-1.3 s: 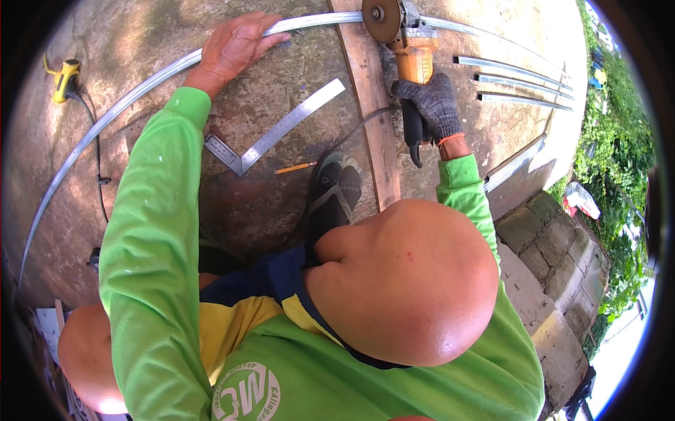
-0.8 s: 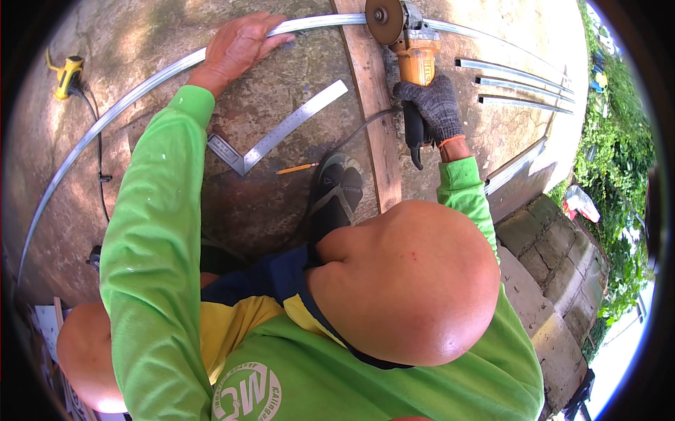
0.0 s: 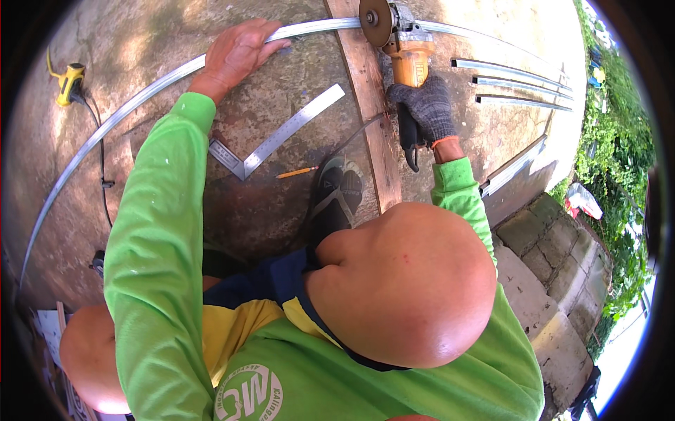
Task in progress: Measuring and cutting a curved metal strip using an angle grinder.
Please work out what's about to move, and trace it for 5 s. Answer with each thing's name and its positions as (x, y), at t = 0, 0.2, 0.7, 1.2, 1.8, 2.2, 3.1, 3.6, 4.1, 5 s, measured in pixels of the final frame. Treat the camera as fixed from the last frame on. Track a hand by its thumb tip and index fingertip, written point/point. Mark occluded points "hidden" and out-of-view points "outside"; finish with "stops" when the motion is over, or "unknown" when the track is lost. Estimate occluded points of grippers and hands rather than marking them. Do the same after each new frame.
orange angle grinder: (408, 59) (409, 60) (407, 58) (405, 54) (405, 60) (407, 58) (407, 57) (408, 57) (409, 58) (464, 80)
long curved metal strip: (217, 55) (220, 52) (219, 53) (220, 53) (220, 52) (220, 53) (220, 53) (220, 53) (221, 53) (234, 53)
right hand: (389, 89)/(405, 78) (389, 90)/(404, 81) (387, 89)/(405, 81) (385, 84)/(403, 76) (383, 91)/(402, 83) (386, 89)/(404, 77) (387, 85)/(403, 76) (387, 86)/(404, 79) (389, 86)/(402, 79) (438, 105)/(441, 105)

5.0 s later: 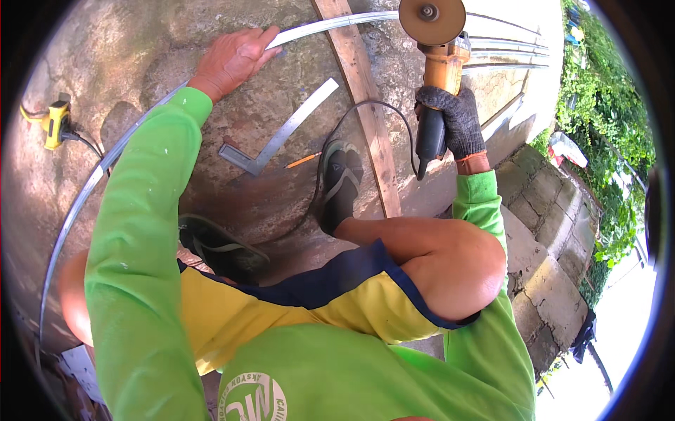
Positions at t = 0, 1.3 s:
orange angle grinder: (443, 67) (395, 51)
long curved metal strip: (224, 61) (209, 66)
right hand: (422, 92)/(423, 89) (382, 79)/(388, 66)

